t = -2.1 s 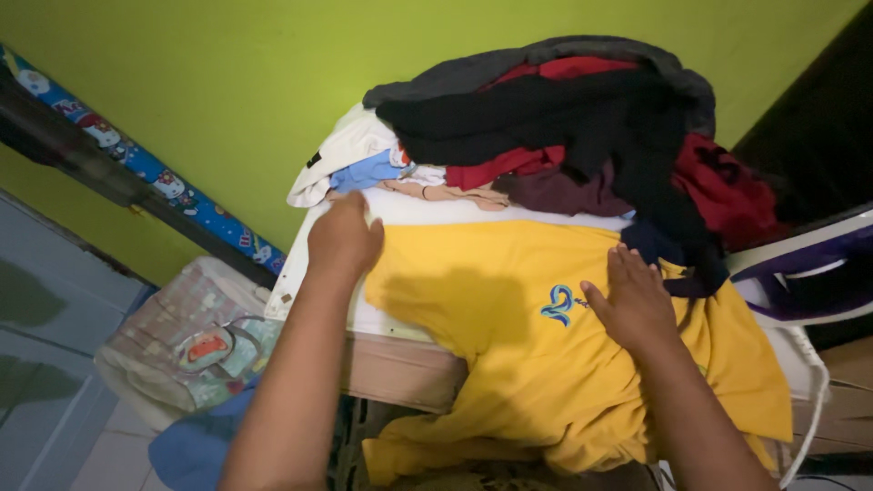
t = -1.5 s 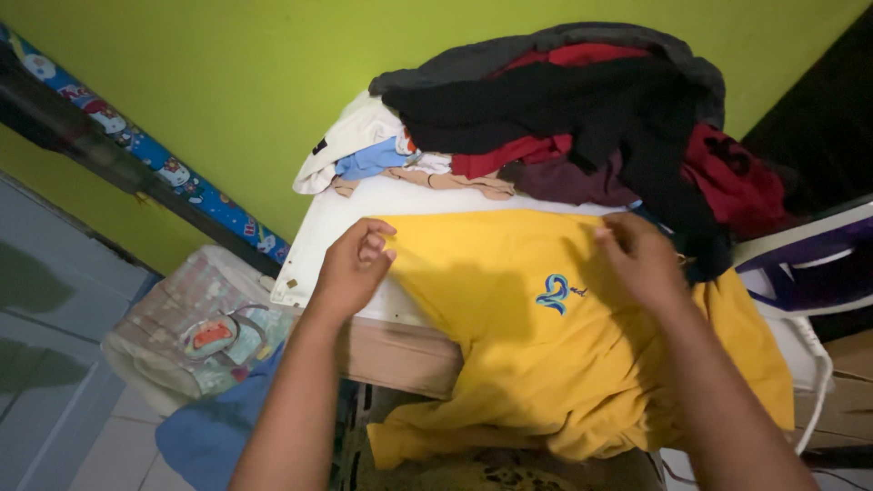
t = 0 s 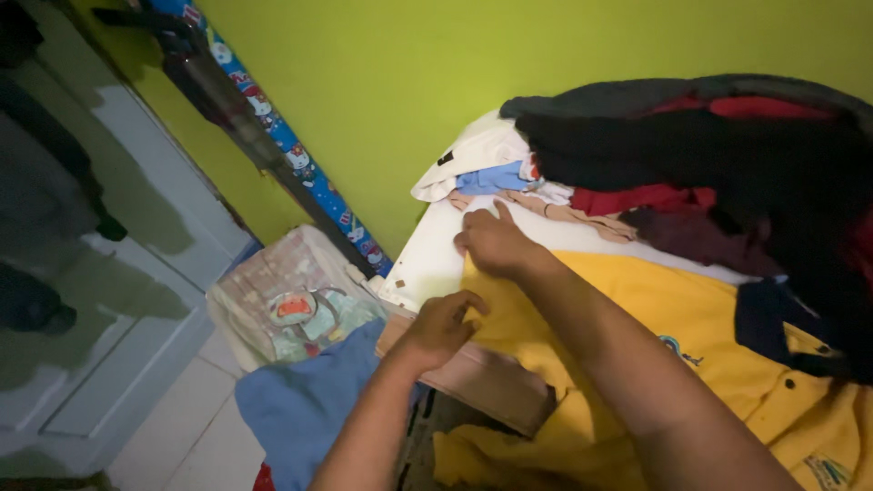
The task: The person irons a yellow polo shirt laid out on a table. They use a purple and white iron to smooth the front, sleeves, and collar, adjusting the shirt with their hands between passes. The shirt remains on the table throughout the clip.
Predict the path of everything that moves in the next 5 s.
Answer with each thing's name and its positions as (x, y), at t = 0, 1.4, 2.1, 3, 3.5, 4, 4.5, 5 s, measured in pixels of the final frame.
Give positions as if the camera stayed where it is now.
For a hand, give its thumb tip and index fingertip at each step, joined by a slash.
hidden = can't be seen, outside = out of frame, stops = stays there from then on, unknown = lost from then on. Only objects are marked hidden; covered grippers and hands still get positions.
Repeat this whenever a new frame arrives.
yellow polo shirt: (668, 402) (613, 376) (676, 397) (685, 407) (690, 409) (692, 406) (687, 406) (690, 418)
left hand: (474, 326)/(480, 311) (446, 289)/(445, 279) (525, 281)/(506, 238) (504, 222)/(481, 205) (492, 263)/(474, 228) (613, 301)/(619, 268) (501, 284)/(497, 248) (485, 285)/(496, 252)
right hand: (476, 251)/(468, 258) (502, 204)/(500, 178) (584, 278)/(619, 246) (605, 296)/(641, 257) (612, 289)/(645, 257) (635, 289)/(641, 259) (633, 286)/(643, 256) (797, 298)/(850, 270)

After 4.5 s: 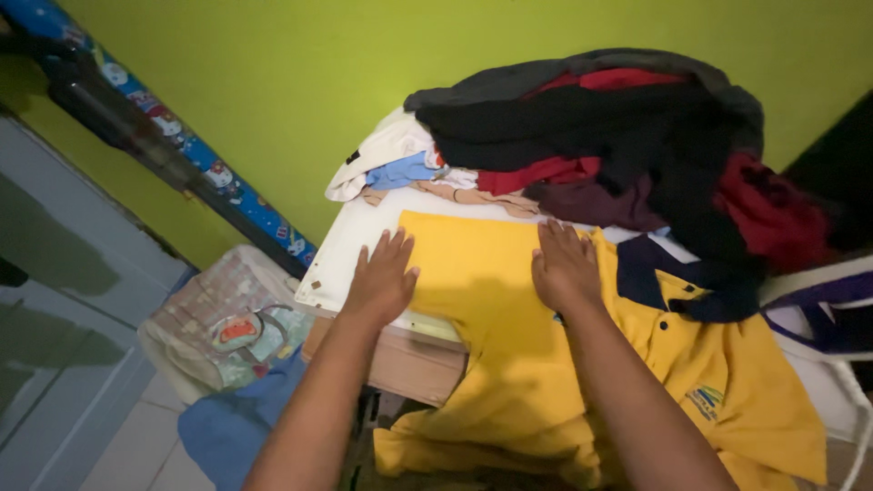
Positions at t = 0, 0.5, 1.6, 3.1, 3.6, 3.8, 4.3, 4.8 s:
yellow polo shirt: (593, 355) (594, 365) (595, 360) (553, 357) (557, 362) (557, 362) (553, 362) (547, 357)
purple and white iron: (823, 311) (823, 311) outside (479, 271) (482, 267) (485, 269) (483, 270) (475, 244)
left hand: (414, 271)/(408, 236) (398, 274)/(405, 240) (392, 273)/(404, 238) (375, 273)/(390, 254) (385, 288)/(395, 251) (389, 294)/(394, 252) (395, 297)/(388, 241) (391, 299)/(397, 249)
right hand: (538, 254)/(544, 225) (657, 241)/(689, 209) outside (437, 279)/(476, 250) (440, 268)/(479, 243) (443, 273)/(481, 246) (441, 272)/(480, 246) (432, 234)/(475, 217)

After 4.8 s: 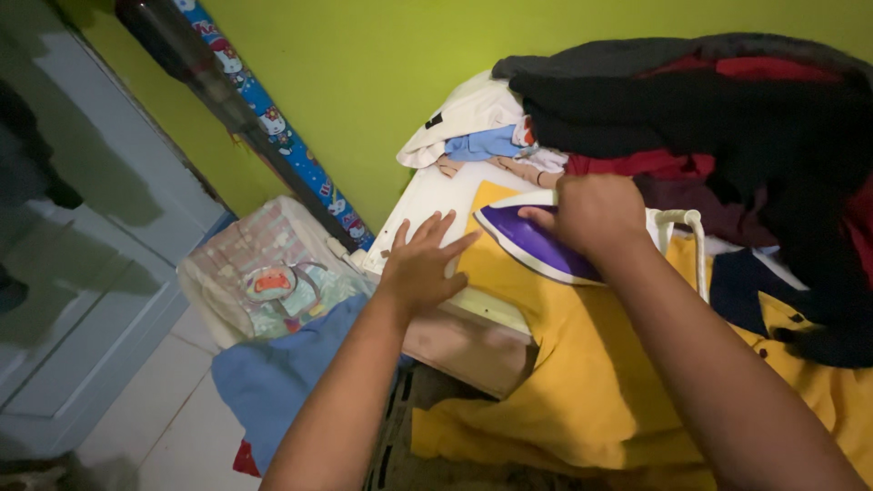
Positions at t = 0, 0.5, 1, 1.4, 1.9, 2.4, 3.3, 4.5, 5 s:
purple and white iron: (563, 237) (566, 216) (570, 212) (574, 215) (581, 262) (577, 273) (569, 266) (567, 254) (564, 245)
left hand: (464, 282)/(478, 230) (462, 282)/(478, 237) (460, 280)/(472, 233) (462, 272)/(468, 231) (461, 270)/(464, 229) (460, 269)/(464, 229) (454, 253)/(458, 226) (459, 252)/(464, 215) (458, 255)/(462, 216)
right hand: (523, 220)/(574, 208) (527, 198)/(578, 191) (529, 194)/(579, 184) (539, 184)/(578, 171) (542, 253)/(585, 202) (539, 271)/(582, 227) (530, 259)/(569, 213) (529, 236)/(568, 199) (525, 223)/(567, 190)

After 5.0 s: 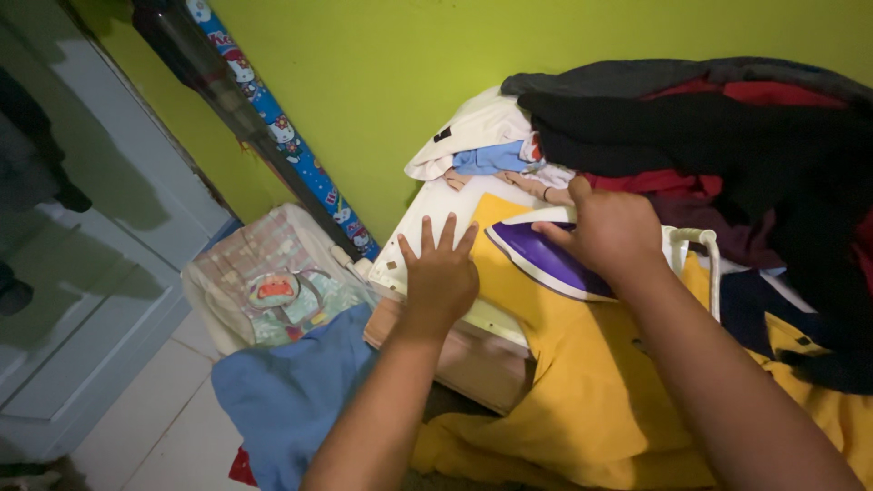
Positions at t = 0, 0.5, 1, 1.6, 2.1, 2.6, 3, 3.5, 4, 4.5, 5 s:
purple and white iron: (577, 255) (577, 246) (578, 238) (583, 229) (583, 228) (584, 242) (579, 263) (589, 305) (586, 298) (582, 286) (580, 284)
right hand: (538, 232)/(581, 200) (537, 221)/(585, 194) (535, 214)/(585, 190) (539, 200)/(587, 180) (541, 198)/(586, 178) (543, 217)/(585, 185) (540, 245)/(581, 206) (545, 275)/(598, 247) (542, 278)/(590, 247) (539, 263)/(583, 228) (535, 261)/(579, 217)

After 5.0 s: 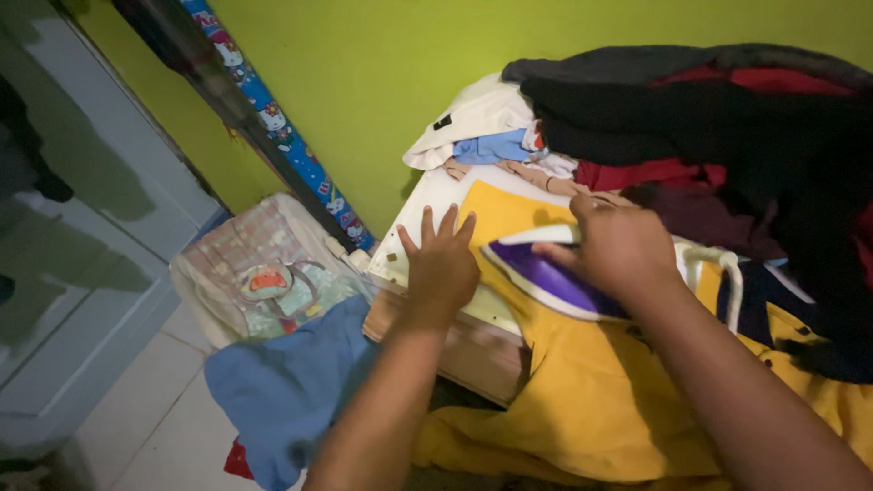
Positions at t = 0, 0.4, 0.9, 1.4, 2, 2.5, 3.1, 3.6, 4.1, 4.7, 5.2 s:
purple and white iron: (581, 274) (573, 248) (571, 232) (575, 222) (589, 234) (584, 242) (584, 242) (591, 251) (593, 242) (593, 230) (576, 229)
right hand: (537, 252)/(580, 208) (531, 238)/(568, 197) (533, 216)/(576, 180) (537, 205)/(579, 167) (562, 201)/(579, 187) (565, 210)/(571, 199) (569, 208)/(572, 201) (581, 228)/(585, 217) (590, 216)/(594, 200) (585, 194)/(593, 185) (562, 175)/(578, 178)

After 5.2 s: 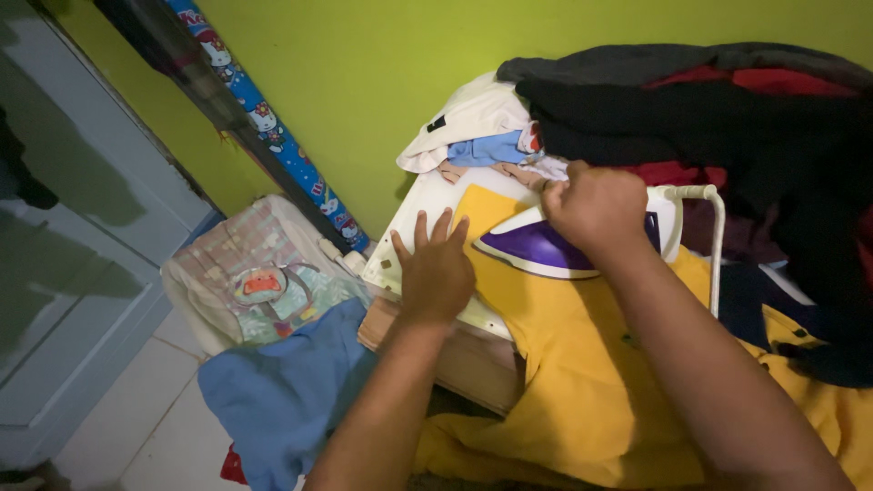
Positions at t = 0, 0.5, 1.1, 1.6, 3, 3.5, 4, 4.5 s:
purple and white iron: (573, 235) (566, 231) (569, 231) (572, 241) (576, 233) (572, 235) (577, 256) (581, 256)
right hand: (559, 181)/(574, 184) (545, 171)/(568, 180) (549, 175)/(568, 180) (558, 193)/(574, 193) (530, 198)/(573, 194) (552, 181)/(574, 188) (558, 213)/(559, 205) (561, 221)/(568, 217)

